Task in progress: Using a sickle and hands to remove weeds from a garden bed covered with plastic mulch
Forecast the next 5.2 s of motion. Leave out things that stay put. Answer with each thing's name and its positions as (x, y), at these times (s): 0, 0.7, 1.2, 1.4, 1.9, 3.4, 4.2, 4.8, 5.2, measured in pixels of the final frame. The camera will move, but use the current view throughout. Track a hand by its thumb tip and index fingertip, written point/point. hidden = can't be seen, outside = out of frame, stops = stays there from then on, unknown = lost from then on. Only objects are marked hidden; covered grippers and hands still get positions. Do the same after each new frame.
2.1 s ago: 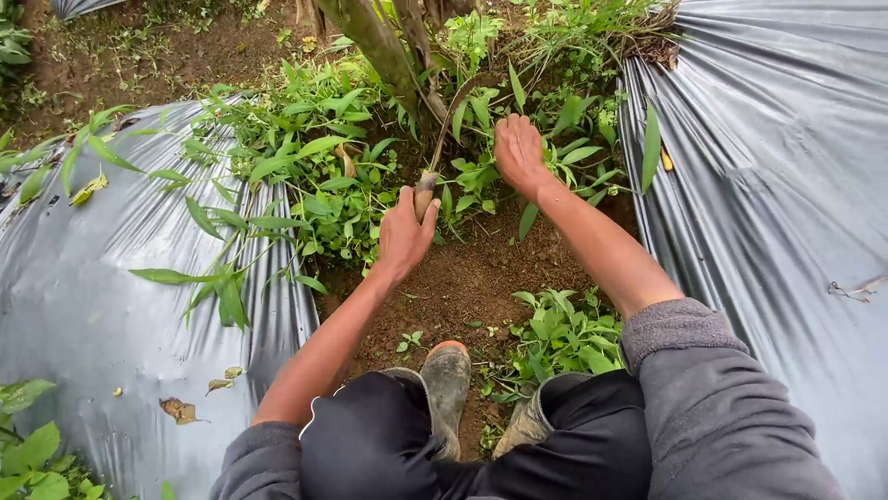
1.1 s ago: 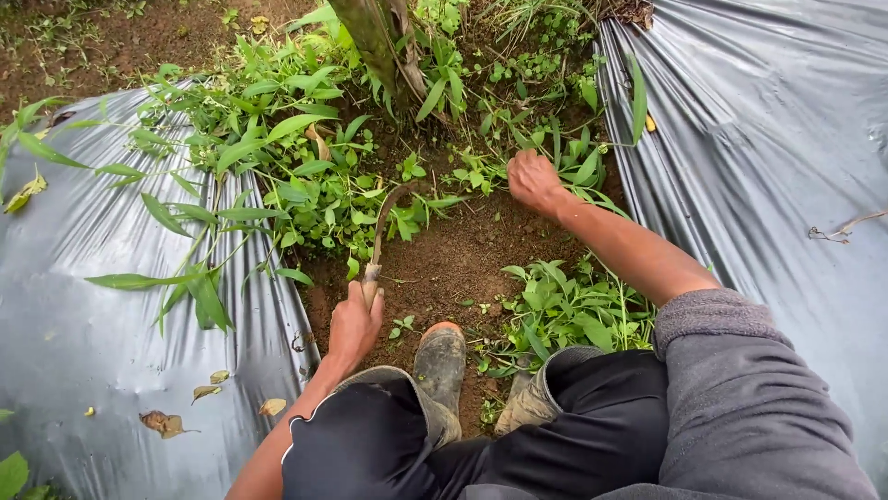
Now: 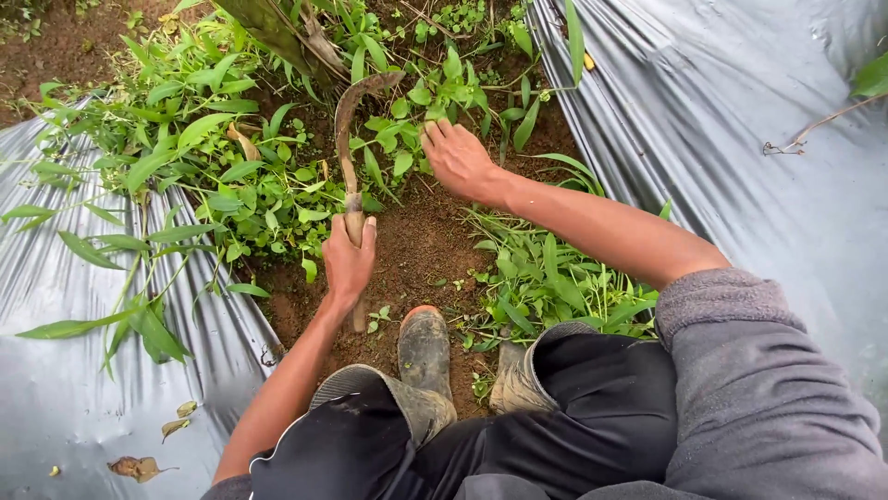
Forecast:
curved sickle with wooden handle: (352, 194) (404, 141) (384, 144) (380, 174) (401, 131) (388, 210) (351, 236) (337, 248) (340, 233)
left hand: (370, 225)/(363, 227) (411, 176)/(400, 177) (390, 183)/(382, 182) (384, 209)/(379, 211) (403, 166)/(400, 168) (380, 247)/(372, 246) (371, 266)/(366, 275) (360, 273)/(355, 284) (362, 259)/(355, 266)
right hand: (430, 158)/(430, 138) (491, 120)/(496, 97) (485, 122)/(497, 130) (477, 129)/(485, 140) (478, 133)/(483, 144) (525, 259)/(536, 268) (418, 159)/(426, 165) (417, 122)/(414, 103) (429, 110)/(424, 114)

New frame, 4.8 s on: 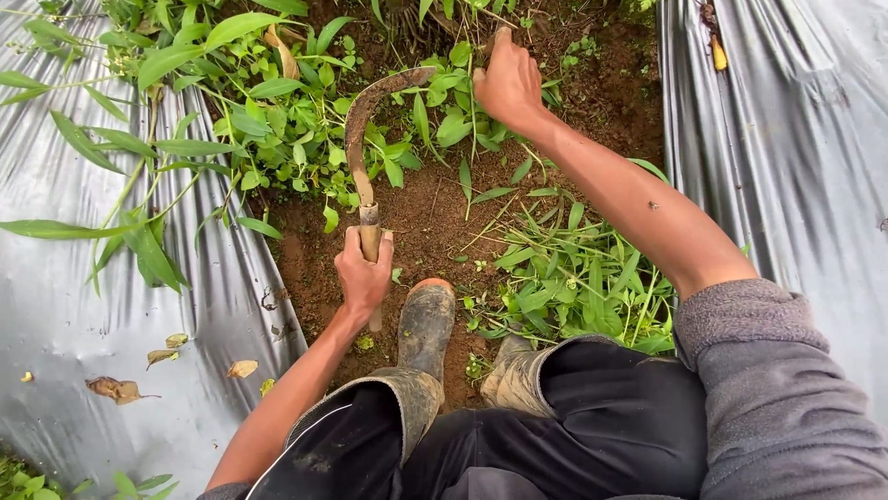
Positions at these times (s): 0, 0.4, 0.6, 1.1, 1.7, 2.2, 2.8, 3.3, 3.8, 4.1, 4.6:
curved sickle with wooden handle: (368, 203) (375, 187) (379, 158) (397, 166) (388, 205) (421, 142) (546, 164) (471, 144) (423, 205) (451, 169) (483, 166)
pile of green leafy weeds: (583, 278) (583, 278) (583, 278) (583, 278) (583, 278) (583, 278) (583, 278) (583, 278) (583, 278) (583, 278) (598, 290)
left hand: (387, 236)/(379, 246) (393, 222)/(384, 227) (397, 198)/(387, 202) (400, 202)/(397, 212) (404, 236)/(395, 235) (431, 183)/(422, 185) (585, 226)/(551, 213) (471, 176)/(463, 182) (434, 240)/(423, 244) (452, 204)/(442, 199) (477, 190)/(470, 192)
right hand: (489, 78)/(491, 54) (506, 67)/(499, 70) (519, 63)/(510, 77) (492, 67)/(489, 93) (519, 210)/(527, 220) (535, 93)/(549, 108) (555, 83)/(562, 101) (551, 83)/(539, 123) (555, 199)/(569, 206) (547, 172)/(566, 169) (557, 204)/(581, 177)

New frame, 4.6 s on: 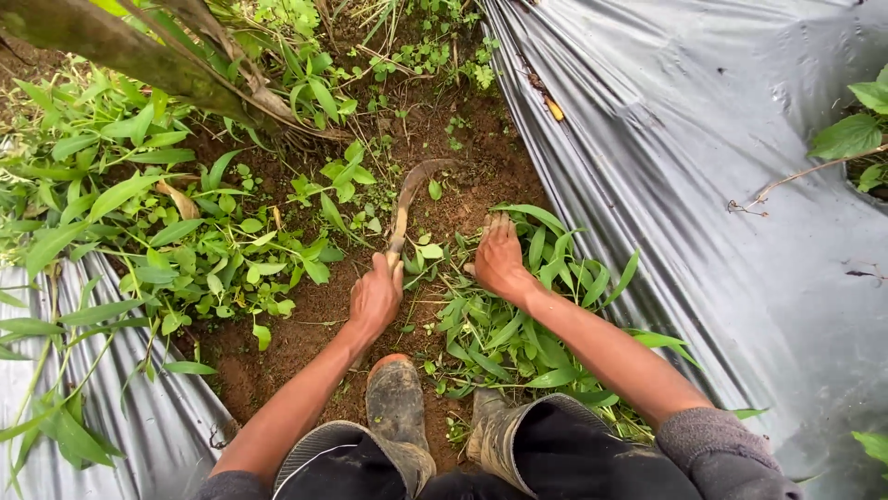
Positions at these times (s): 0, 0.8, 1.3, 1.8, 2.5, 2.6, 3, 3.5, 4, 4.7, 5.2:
curved sickle with wooden handle: (397, 239) (374, 220) (372, 199) (376, 215) (389, 271) (368, 265) (351, 200) (374, 225) (377, 245) stops
left hand: (398, 262)/(392, 265) (381, 254)/(375, 258) (380, 234)/(371, 231) (384, 254)/(381, 256) (383, 305)/(378, 307) (377, 297)/(370, 298) (369, 240)/(362, 237) (370, 260)/(367, 256) (370, 268)/(366, 265) (382, 283)/(374, 282) (381, 280)/(377, 283)
right hand: (474, 254)/(489, 223) (463, 150)/(473, 151) (466, 177)/(467, 180) (472, 333)/(501, 320) (460, 259)/(472, 261) (452, 239)/(454, 228) (462, 258)/(467, 265) (471, 281)/(485, 287) (472, 282)/(483, 287) (472, 275)/(485, 281) (462, 262)/(472, 263)

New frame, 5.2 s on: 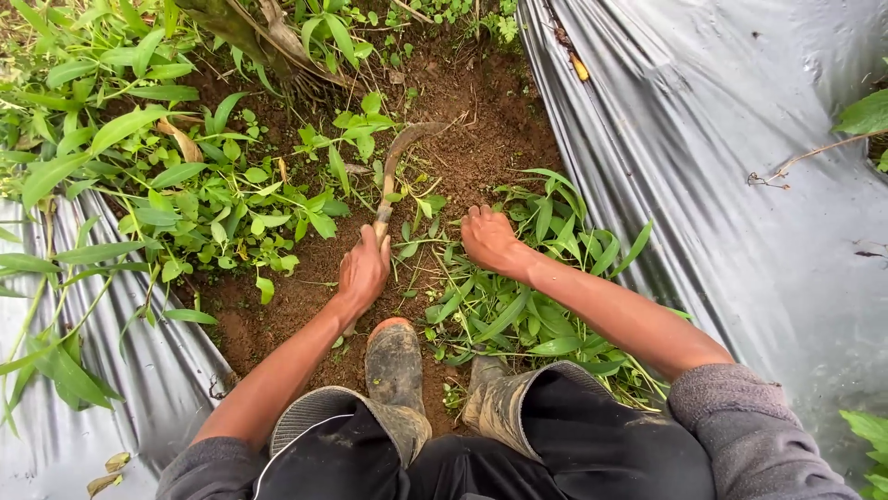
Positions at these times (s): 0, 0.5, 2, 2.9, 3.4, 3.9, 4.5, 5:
curved sickle with wooden handle: (384, 210) (387, 205) (417, 220) (361, 194) (359, 183) (364, 184) (374, 226) (328, 256)
pile of green leafy weeds: (537, 294) (537, 294) (550, 284) (541, 303) (547, 295) (560, 302) (575, 315) (504, 307)
left hand: (388, 239)/(384, 242) (387, 237)/(379, 237) (408, 239)/(403, 239) (372, 232)/(366, 232) (369, 223)/(364, 220) (374, 221)/(369, 220) (380, 259)/(375, 257) (347, 285)/(335, 283)
right hand: (471, 226)/(480, 228) (475, 224)/(483, 226) (486, 288)/(491, 257) (555, 181)/(557, 186) (463, 314)/(480, 276) (519, 290)/(515, 283) (525, 315)/(535, 315) (449, 248)/(474, 239)

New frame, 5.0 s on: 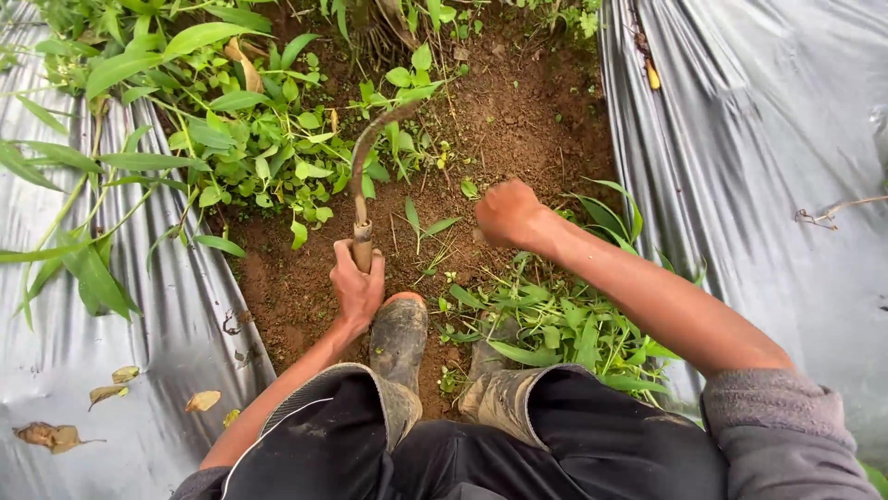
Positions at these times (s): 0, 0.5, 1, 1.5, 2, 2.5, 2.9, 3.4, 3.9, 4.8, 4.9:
curved sickle with wooden handle: (362, 222) (313, 217) (325, 287) (323, 211) (327, 249) (334, 236) (356, 254) (356, 272) (352, 268) (361, 275) (352, 265)
left hand: (375, 255)/(364, 251) (333, 245)/(329, 249) (342, 308)/(338, 316) (341, 239)/(338, 240) (342, 270)/(341, 276) (348, 261)/(346, 266) (365, 274)/(360, 280) (363, 291)/(359, 294) (357, 291)/(354, 294) (367, 297)/(361, 303) (361, 287)/(355, 291)
right hand: (481, 238)/(507, 234) (372, 135)/(380, 137) (420, 226)/(429, 225) (391, 142)/(395, 133) (417, 200)/(429, 199) (386, 125)/(389, 106) (423, 222)/(436, 224) (430, 225)/(448, 232) (432, 226)/(447, 234) (416, 171)/(430, 178) (425, 190)/(441, 194)

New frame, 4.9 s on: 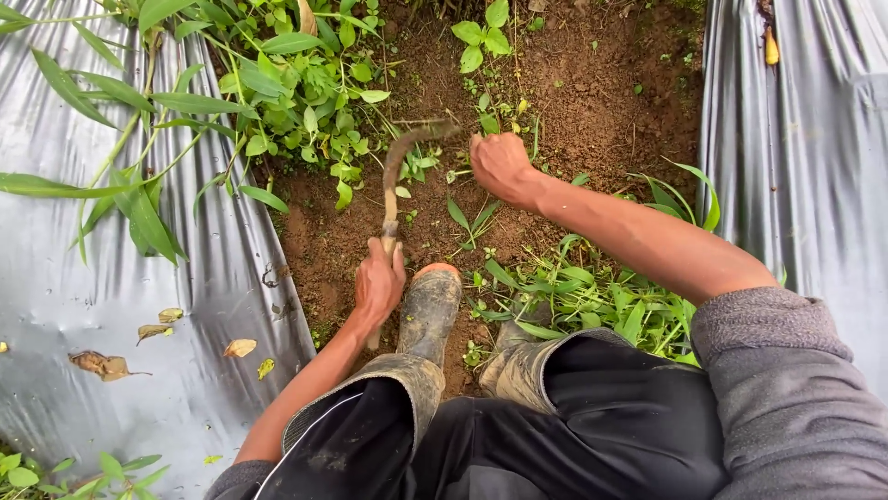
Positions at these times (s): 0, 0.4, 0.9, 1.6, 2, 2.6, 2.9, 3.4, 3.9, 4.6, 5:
curved sickle with wooden handle: (390, 225) (369, 179) (384, 212) (367, 198) (390, 257) (418, 198) (391, 169) (416, 209) (376, 187) (379, 193) (399, 141)
small broad-leaved weed: (483, 36) (483, 36) (483, 36) (483, 36) (483, 36) (483, 36) (483, 36) (483, 36) (483, 36) (483, 36) (506, 48)
left hand: (397, 249)/(391, 252) (380, 207)/(377, 211) (391, 239)/(385, 244) (381, 226)/(374, 232) (398, 278)/(391, 281) (415, 222)/(411, 225) (401, 204)/(398, 206) (413, 235)/(405, 236) (388, 223)/(383, 222) (394, 222)/(388, 225) (401, 168)/(401, 178)
right hand: (475, 153)/(491, 159) (441, 129)/(453, 104) (454, 126)/(448, 110) (431, 146)/(442, 122) (443, 149)/(455, 154) (469, 195)/(493, 171) (490, 187)/(505, 174) (494, 188)/(508, 175) (496, 183)/(506, 186) (479, 135)/(468, 110) (504, 62)/(501, 58)

